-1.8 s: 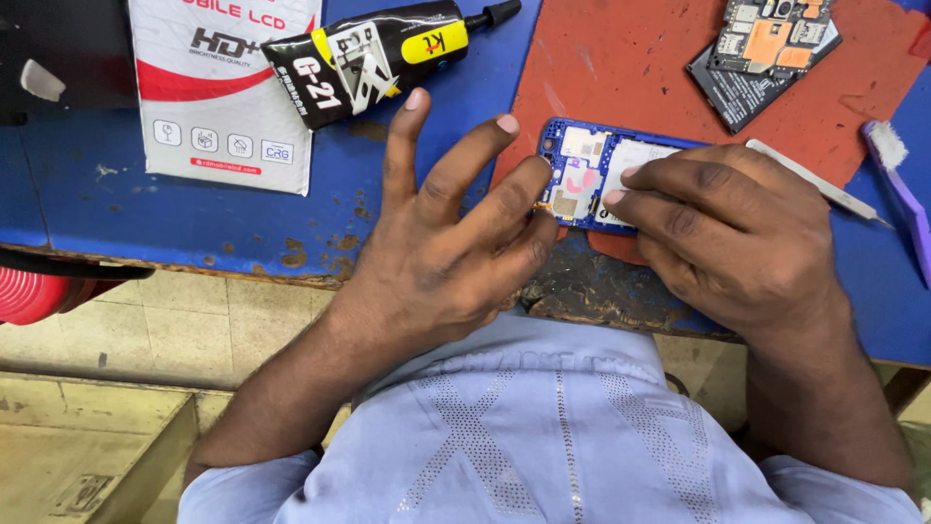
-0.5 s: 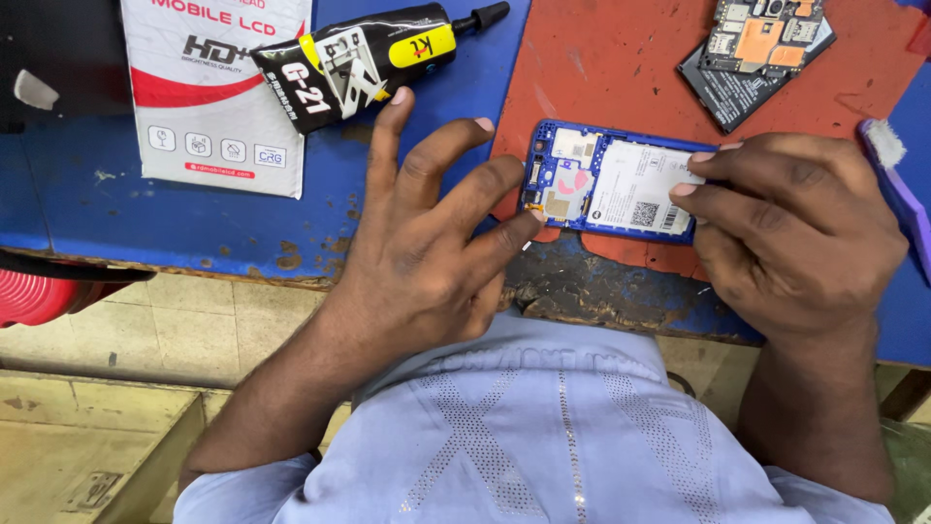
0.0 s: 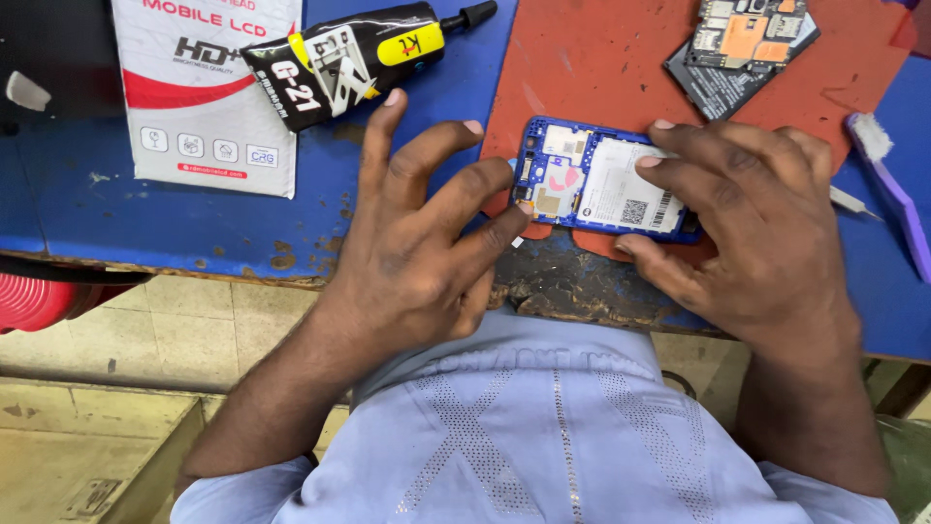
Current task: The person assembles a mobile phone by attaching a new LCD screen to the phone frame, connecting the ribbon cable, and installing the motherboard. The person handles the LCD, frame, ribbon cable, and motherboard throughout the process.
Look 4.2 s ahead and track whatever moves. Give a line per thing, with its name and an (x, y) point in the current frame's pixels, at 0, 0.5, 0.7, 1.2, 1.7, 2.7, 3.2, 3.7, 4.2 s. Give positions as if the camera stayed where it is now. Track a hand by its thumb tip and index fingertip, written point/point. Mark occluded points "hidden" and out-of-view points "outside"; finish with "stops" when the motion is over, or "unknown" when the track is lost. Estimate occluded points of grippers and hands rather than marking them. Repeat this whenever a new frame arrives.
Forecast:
blue phone frame with LCD: (607, 180) (606, 171) (603, 171) (634, 152) (565, 187) (592, 138) (578, 147) (563, 149) (571, 152)
motherboard with copper shields: (748, 31) (748, 31) (748, 31) (748, 31) (748, 31) (836, 67) (736, 136) (684, 144) (659, 154)
left hand: (482, 255)/(517, 219) (472, 232)/(510, 210) (446, 222)/(494, 194) (499, 242)/(482, 151) (542, 175)/(574, 109) (588, 228)/(626, 182) (591, 231)/(607, 206) (569, 233)/(580, 217) (565, 232)/(577, 209)
right hand: (620, 247)/(653, 169) (615, 239)/(654, 130) (611, 247)/(649, 108) (645, 206)/(682, 152) (806, 105)/(843, 64) (798, 101)/(839, 43) (714, 164)/(745, 61) (684, 167)/(693, 81) (668, 166)/(696, 88)

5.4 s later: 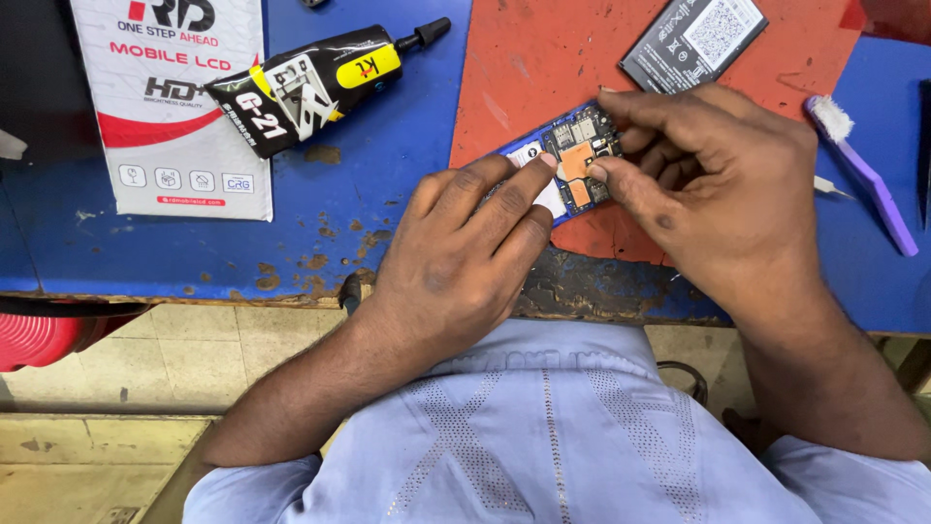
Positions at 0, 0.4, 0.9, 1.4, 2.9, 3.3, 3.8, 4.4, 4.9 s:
blue phone frame with LCD: (524, 154) (524, 154) (540, 189) (568, 203) (568, 223) (572, 232) (537, 262) (541, 271) (528, 255)
motherboard with copper shields: (580, 159) (580, 159) (587, 148) (634, 159) (580, 232) (570, 219) (558, 203) (540, 207) (522, 183)
left hand: (530, 236)/(534, 212) (531, 236)/(534, 212) (545, 248)/(543, 151) (575, 236)/(565, 173) (598, 246)/(614, 206) (590, 252)/(587, 237) (538, 202)/(596, 133) (565, 223)/(579, 132) (541, 205)/(558, 109)
right hand: (596, 165)/(607, 94) (579, 176)/(604, 103) (585, 165)/(644, 112) (646, 185)/(660, 131) (596, 233)/(595, 177) (587, 237)/(589, 216) (655, 185)/(659, 136) (598, 204)/(616, 175) (627, 187)/(623, 165)

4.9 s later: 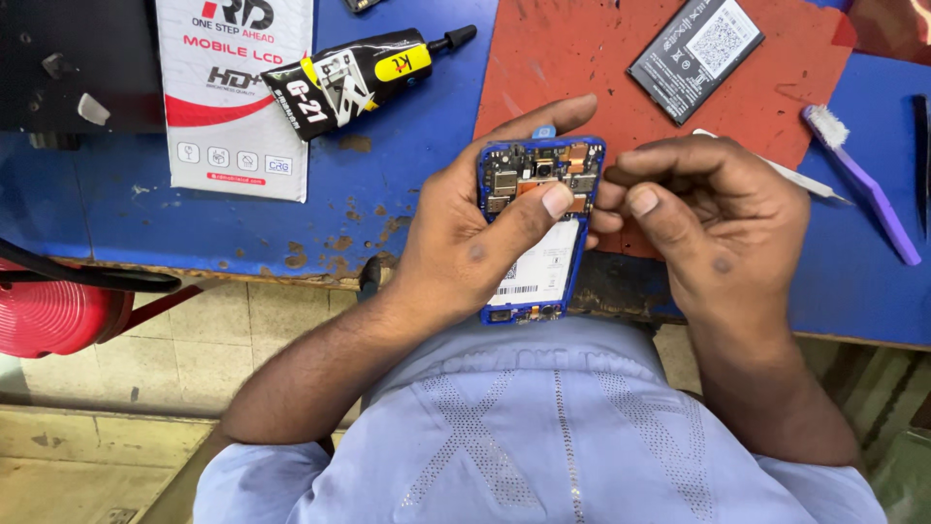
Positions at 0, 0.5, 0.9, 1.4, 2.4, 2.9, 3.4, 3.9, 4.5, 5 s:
blue phone frame with LCD: (544, 245) (554, 240) (555, 243) (566, 253) (573, 253) (537, 219) (502, 179) (518, 196) (507, 175) (546, 239)
motherboard with copper shields: (541, 176) (538, 172) (539, 176) (550, 195) (554, 205) (515, 154) (456, 139) (478, 149) (460, 129) (530, 177)
left hand: (558, 196)/(574, 114) (562, 189)/(556, 109) (565, 193)/(557, 111) (576, 210)/(566, 126) (576, 218)/(565, 130) (542, 165)/(534, 83) (477, 140)/(458, 66) (496, 155)/(476, 77) (486, 137)/(453, 57) (554, 193)/(547, 88)
right hand: (636, 185)/(632, 166) (594, 207)/(609, 186) (594, 211)/(607, 193) (619, 203)/(651, 187) (609, 199)/(637, 200) (619, 198)/(638, 172) (572, 235)/(564, 186) (559, 226)/(549, 174) (578, 227)/(562, 178) (625, 196)/(634, 179)

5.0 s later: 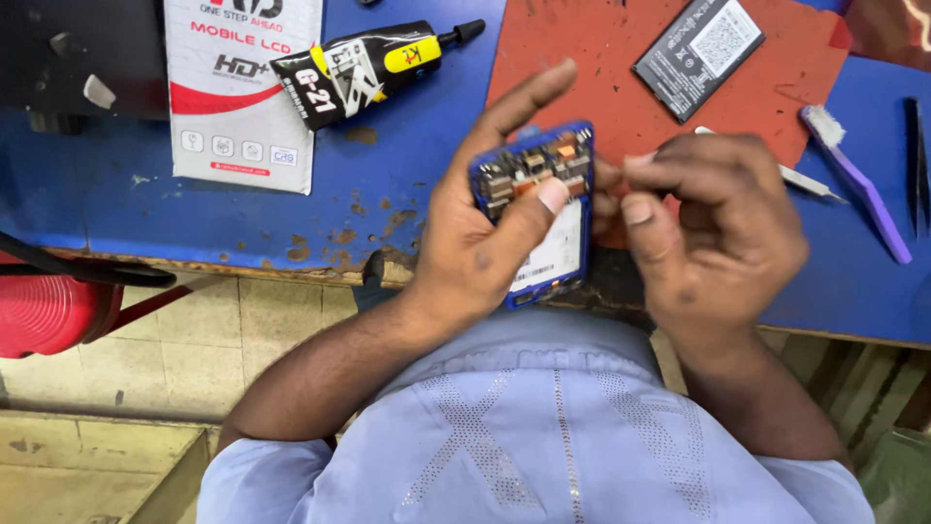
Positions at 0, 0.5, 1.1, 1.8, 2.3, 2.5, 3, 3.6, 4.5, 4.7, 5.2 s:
blue phone frame with LCD: (550, 233) (571, 277) (592, 262) (577, 256) (575, 266) (574, 265) (563, 253) (566, 210) (609, 194) (610, 191) (626, 179)
motherboard with copper shields: (534, 172) (567, 212) (594, 201) (588, 189) (581, 205) (578, 203) (569, 192) (550, 141) (561, 180) (572, 180) (579, 175)
left hand: (557, 187)/(550, 84) (591, 232)/(604, 122) (613, 222)/(618, 116) (610, 210)/(626, 100) (615, 222)/(627, 108) (614, 222)/(627, 106) (596, 201)/(616, 103) (555, 142)/(573, 60) (526, 211)/(542, 155) (547, 222)/(570, 179) (552, 228)/(568, 190)
right hand: (627, 191)/(636, 173) (631, 200)/(623, 173) (641, 189)/(652, 112) (657, 176)/(660, 142) (638, 194)/(643, 166) (646, 195)/(647, 158) (657, 187)/(656, 142) (570, 200)/(596, 142) (599, 248)/(601, 159) (595, 246)/(605, 157) (635, 228)/(614, 205)

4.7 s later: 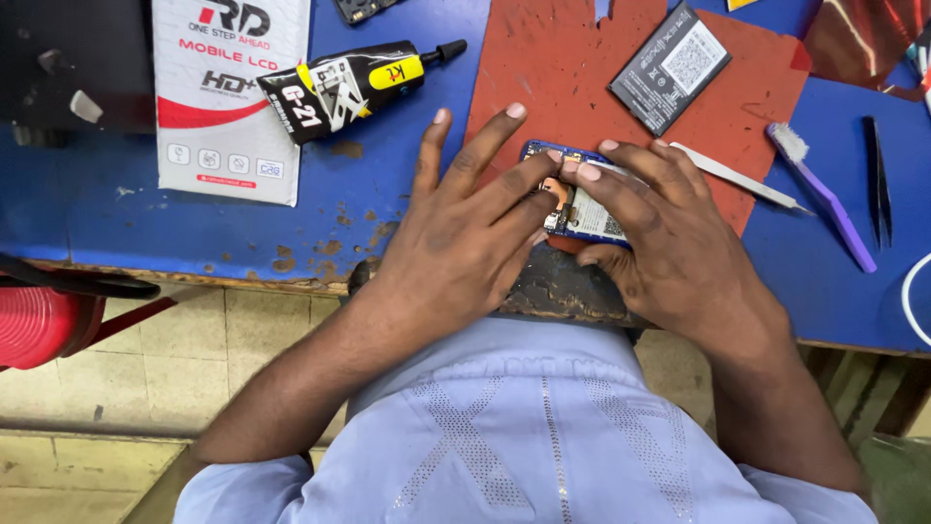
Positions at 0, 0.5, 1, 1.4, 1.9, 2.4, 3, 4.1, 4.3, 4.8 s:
blue phone frame with LCD: (589, 204) (604, 193) (601, 183) (596, 184) (607, 195) stops
right hand: (576, 256)/(584, 172) (613, 239)/(593, 217) (594, 215)/(585, 199) (589, 217)/(578, 202) (598, 250)/(579, 221) (586, 256)/(573, 221) (595, 261)/(572, 230) (585, 260)/(581, 218) (587, 261)/(584, 220) (577, 251)/(575, 217)

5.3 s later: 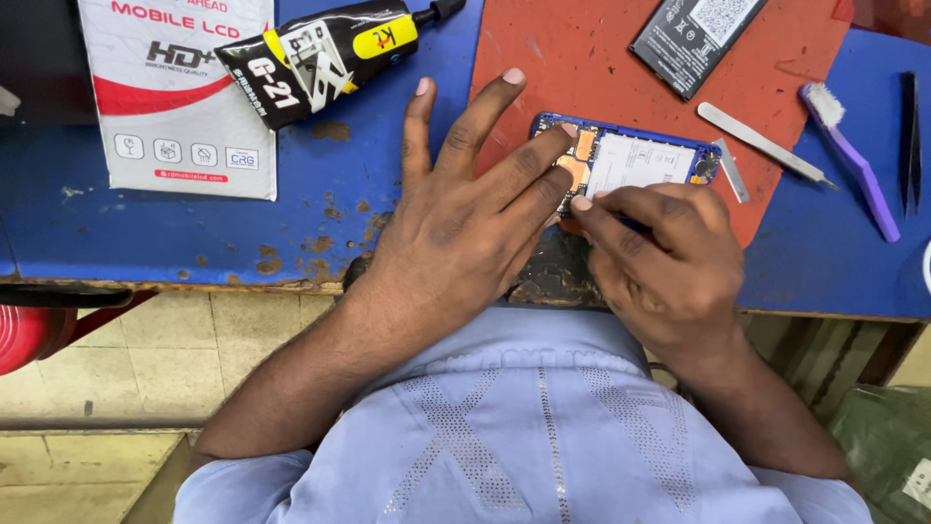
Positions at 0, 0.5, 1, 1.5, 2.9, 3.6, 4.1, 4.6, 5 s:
blue phone frame with LCD: (618, 170) (621, 170) (622, 171) (626, 166) (625, 164) (628, 168) (639, 168) (638, 170) (720, 205)
motherboard with copper shields: (573, 170) (575, 167) (576, 166) (576, 163) (582, 158) (589, 158) (585, 157) (581, 165) (595, 139)
black plastic motherboard cover: hidden hidden hidden hidden outside outside outside outside (663, 192)
left hand: (545, 216)/(556, 176) (548, 217)/(560, 174) (549, 214)/(561, 174) (553, 210)/(562, 170) (549, 211)/(567, 168) (549, 204)/(573, 166) (552, 208)/(573, 166) (564, 221)/(585, 134) (601, 287)/(591, 194)
right hand: (600, 233)/(586, 207) (598, 226)/(584, 198) (595, 228)/(587, 194) (582, 238)/(586, 195) (581, 217)/(582, 175) (583, 220)/(587, 182) unknown

